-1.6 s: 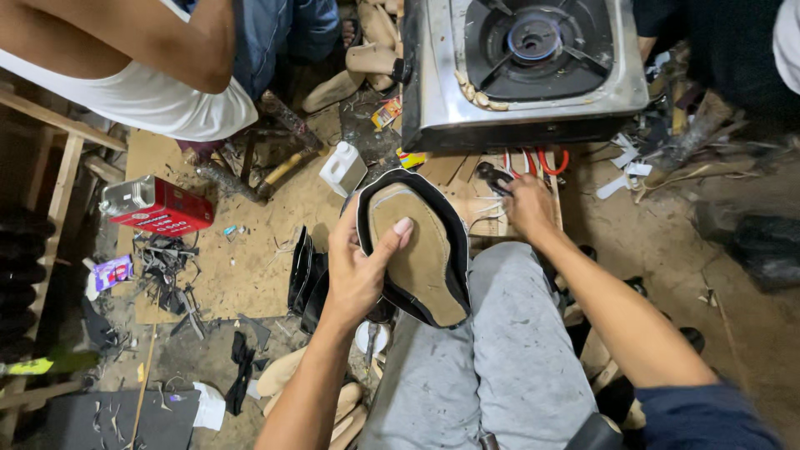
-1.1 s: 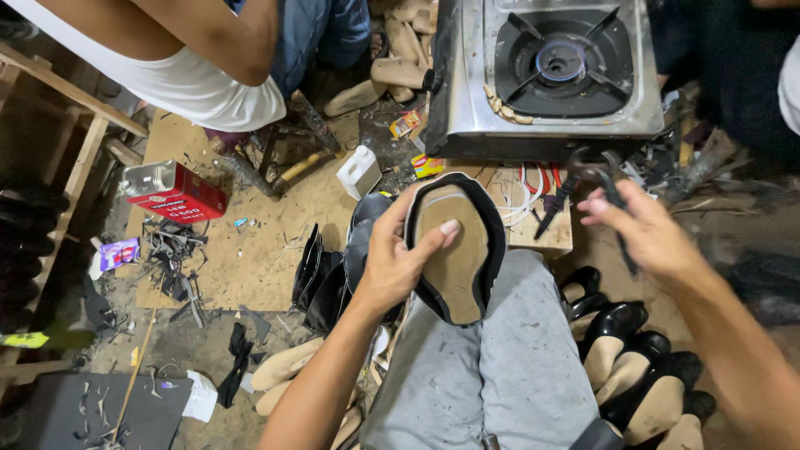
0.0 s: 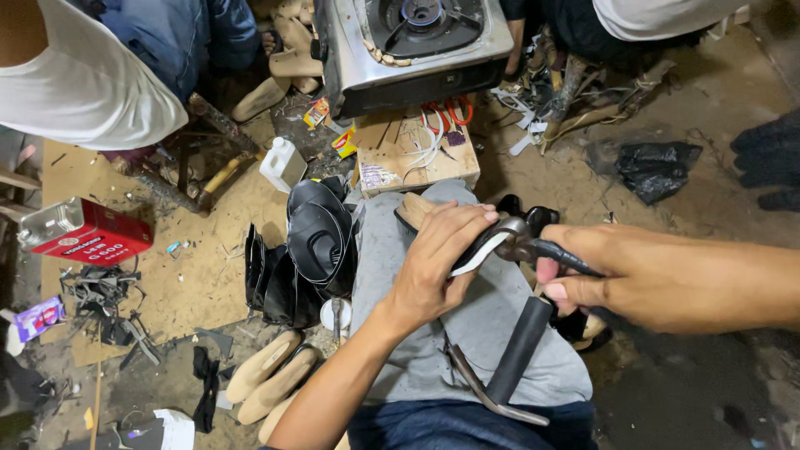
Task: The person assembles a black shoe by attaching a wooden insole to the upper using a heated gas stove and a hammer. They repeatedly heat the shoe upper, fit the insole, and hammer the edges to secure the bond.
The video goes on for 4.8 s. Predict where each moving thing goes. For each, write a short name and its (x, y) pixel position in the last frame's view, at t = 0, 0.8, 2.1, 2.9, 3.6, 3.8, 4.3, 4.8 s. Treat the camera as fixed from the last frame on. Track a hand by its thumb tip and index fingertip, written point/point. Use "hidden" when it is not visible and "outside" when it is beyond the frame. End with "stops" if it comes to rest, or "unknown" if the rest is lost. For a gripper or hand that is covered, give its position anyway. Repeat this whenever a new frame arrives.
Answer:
black shoe on a wooden last with tan insole: (460, 244) (420, 157) (415, 200) (440, 270) (435, 268) stops
metal pincers with black handles: (540, 250) (404, 95) (419, 190) (452, 204) (423, 187) (437, 183) (440, 239) (446, 371)
left hand: (479, 257)/(490, 214) (426, 159)/(428, 116) (411, 169)/(425, 147) (429, 224)/(401, 183) (439, 230)/(432, 198) (443, 229)/(436, 198) (441, 235)/(435, 199) (387, 217)/(386, 159)
right hand: (532, 291)/(549, 284) (443, 187)/(455, 186) (435, 220)/(449, 209) (473, 226)/(476, 225) (450, 233)/(461, 226) (457, 223)/(464, 217) (461, 280)/(466, 277) (515, 272)/(496, 257)

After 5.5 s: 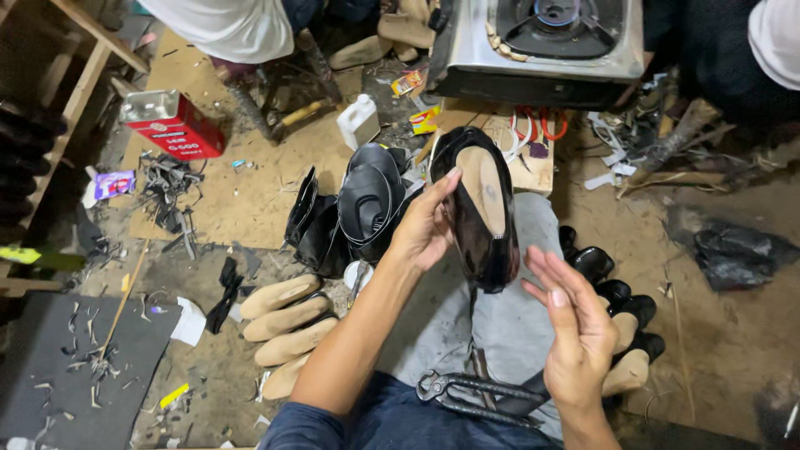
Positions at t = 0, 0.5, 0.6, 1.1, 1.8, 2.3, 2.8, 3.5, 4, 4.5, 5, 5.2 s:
black shoe on a wooden last with tan insole: (476, 207) (483, 239) (493, 285) (483, 358) (491, 371) (522, 206) (519, 226) (490, 239) (500, 213) stops
metal pincers with black handles: (468, 394) (468, 394) (468, 394) (468, 394) (468, 394) (495, 381) (565, 318) (584, 271) (567, 184) (571, 195) (738, 132) (594, 178)
left hand: (450, 180)/(465, 171) (460, 221)/(475, 209) (475, 277)/(471, 257) (452, 308)/(455, 298) (461, 309)/(487, 312) (513, 250)/(503, 200) (525, 225)/(527, 177) (501, 259)/(531, 225) (492, 217)/(520, 179) (522, 202)/(523, 185) (522, 220)/(536, 182) (521, 220)/(534, 182)
right hand: (558, 288)/(549, 256) (552, 288)/(548, 260) (553, 290)/(545, 262) (532, 324)/(537, 323) (537, 337)/(541, 333) (476, 366)/(481, 356) (522, 318)/(521, 307) (541, 304)/(542, 305) (523, 249)/(538, 251) (528, 261)/(544, 250) (618, 260)/(623, 241) (536, 226)/(539, 221)

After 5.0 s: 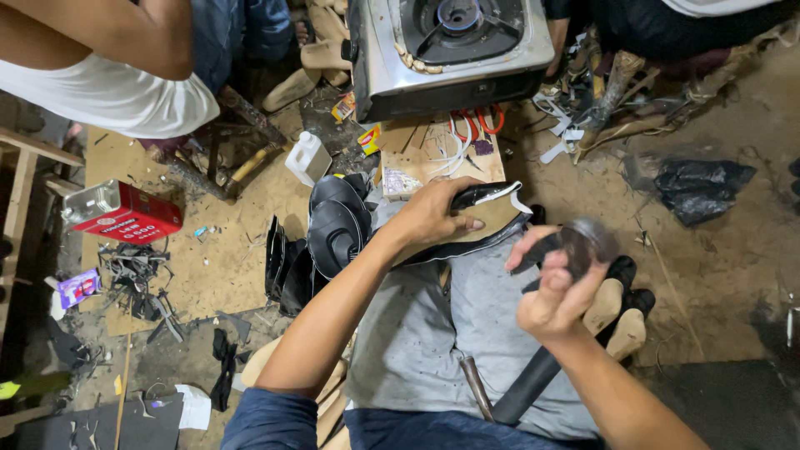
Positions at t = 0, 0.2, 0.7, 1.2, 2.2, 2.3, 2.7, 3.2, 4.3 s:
black shoe on a wooden last with tan insole: (465, 225) (460, 225) (467, 182) (431, 237) (436, 231) (440, 232) (448, 228) (447, 228) (440, 256)
metal pincers with black handles: (560, 250) (500, 215) (536, 240) (459, 290) (420, 271) (422, 271) (419, 267) (439, 261) (449, 369)
left hand: (480, 228)/(482, 187) (479, 227)/(481, 187) (463, 185)/(439, 143) (393, 260)/(375, 230) (383, 255)/(386, 227) (384, 255)/(387, 226) (407, 234)/(403, 217) (406, 263)/(402, 219) (396, 277)/(401, 256)
right hand: (567, 264)/(568, 241) (493, 233)/(495, 226) (522, 236)/(515, 244) (455, 295)/(445, 294) (415, 279)/(427, 279) (424, 287)/(435, 284) (424, 285)/(435, 273) (440, 280)/(444, 278) (484, 305)/(502, 273)

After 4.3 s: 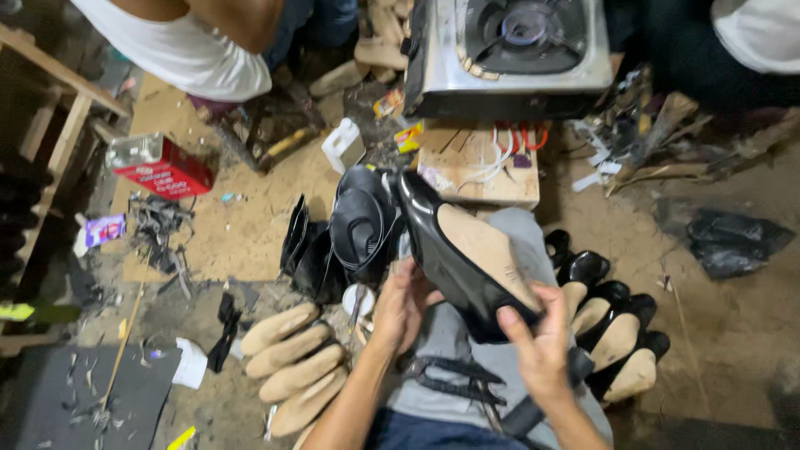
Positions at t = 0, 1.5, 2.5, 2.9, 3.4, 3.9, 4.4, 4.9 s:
black shoe on a wooden last with tan insole: (465, 256) outside outside outside outside (448, 233) (508, 229) (506, 226)
metal pincers with black handles: (456, 378) (456, 378) (456, 378) (456, 378) (456, 378) (456, 378) (418, 381) (606, 255)
left hand: (419, 268)/(426, 251) (456, 329)/(464, 321) (444, 317)/(458, 311) (448, 317)/(460, 313) (446, 317)/(458, 311) (411, 187)/(416, 167) (533, 233)/(546, 177) (548, 214)/(552, 178)
right hand: (502, 310)/(524, 283) (580, 38)/outside outside outside (565, 2)/outside (517, 251)/(467, 252) (415, 386)/(412, 365) (568, 258)/(568, 252)

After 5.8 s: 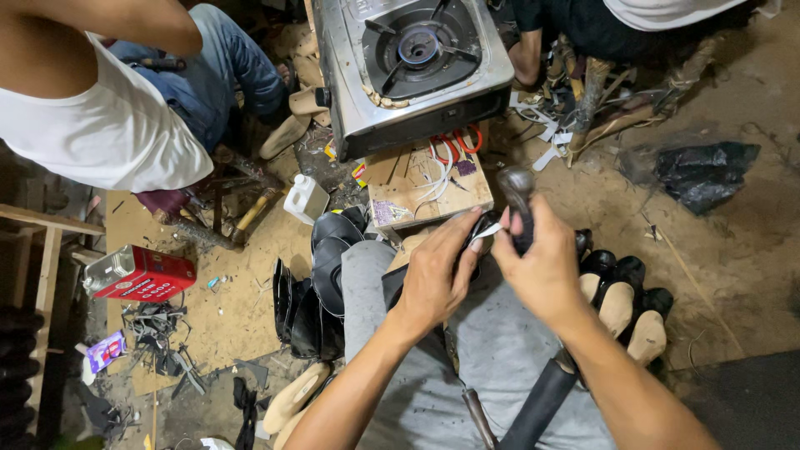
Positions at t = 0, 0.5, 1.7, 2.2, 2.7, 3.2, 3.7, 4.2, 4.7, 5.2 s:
black shoe on a wooden last with tan insole: (440, 260) (451, 260) (456, 248) (438, 259) (435, 260) (438, 263) (441, 265) (443, 266) stops
metal pincers with black handles: (520, 215) (519, 264) (500, 250) (475, 237) (470, 236) (475, 236) (476, 234) (483, 235) (485, 242) (491, 235)
left hand: (477, 246)/(474, 211) (473, 248)/(474, 211) (467, 246)/(461, 191) (453, 239)/(455, 189) (441, 224)/(444, 193) (446, 219)/(448, 194) (449, 217)/(453, 191) (455, 214)/(461, 192) (458, 216)/(469, 194) (454, 218)/(468, 201)
right hand: (500, 231)/(514, 221) (523, 287)/(501, 283) (485, 252)/(498, 250) (513, 261)/(503, 247) (494, 253)/(489, 239) (496, 249)/(497, 243) (499, 245)/(502, 241) (501, 249)/(507, 241) (493, 254)/(510, 245) (487, 250)/(501, 236)

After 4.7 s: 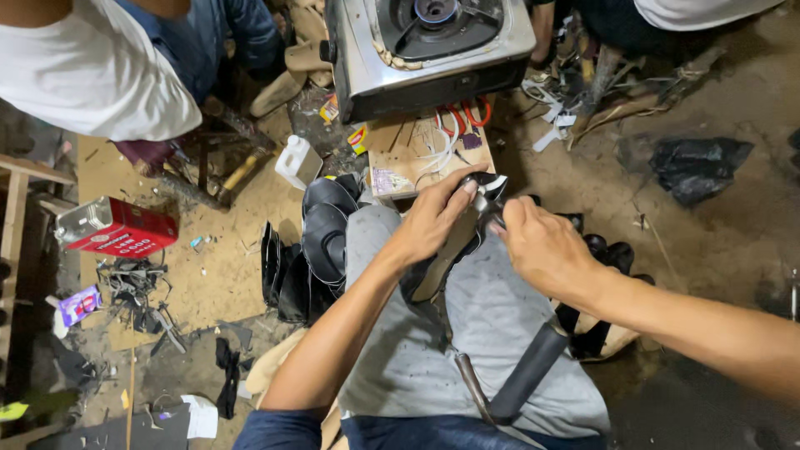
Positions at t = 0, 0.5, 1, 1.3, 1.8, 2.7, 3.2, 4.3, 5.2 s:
black shoe on a wooden last with tan insole: (450, 243) (451, 244) (453, 248) (451, 235) (444, 271) (455, 274) (459, 282) stops
metal pincers with black handles: (494, 217) (502, 211) (503, 218) (470, 375) (463, 389) stops
cobbler's hammer with black handle: (525, 375) (525, 375) (525, 375) (525, 375) (582, 419) (595, 254) (489, 233) (529, 292) (499, 280)
left hand: (470, 189)/(483, 167) (466, 191)/(482, 174) (479, 192)/(490, 191) (465, 179)/(475, 152) (434, 207)/(445, 197) (461, 230)/(460, 207) (464, 230)/(456, 200) (402, 194)/(465, 196) (394, 196)/(463, 196)
right hand: (500, 231)/(519, 222) (498, 226)/(511, 213) (503, 237)/(512, 218) (492, 383)/(485, 359) (595, 392)/(570, 379) (518, 251)/(523, 239) (480, 258)/(494, 246) (488, 289)/(494, 277) (472, 286)/(485, 265)

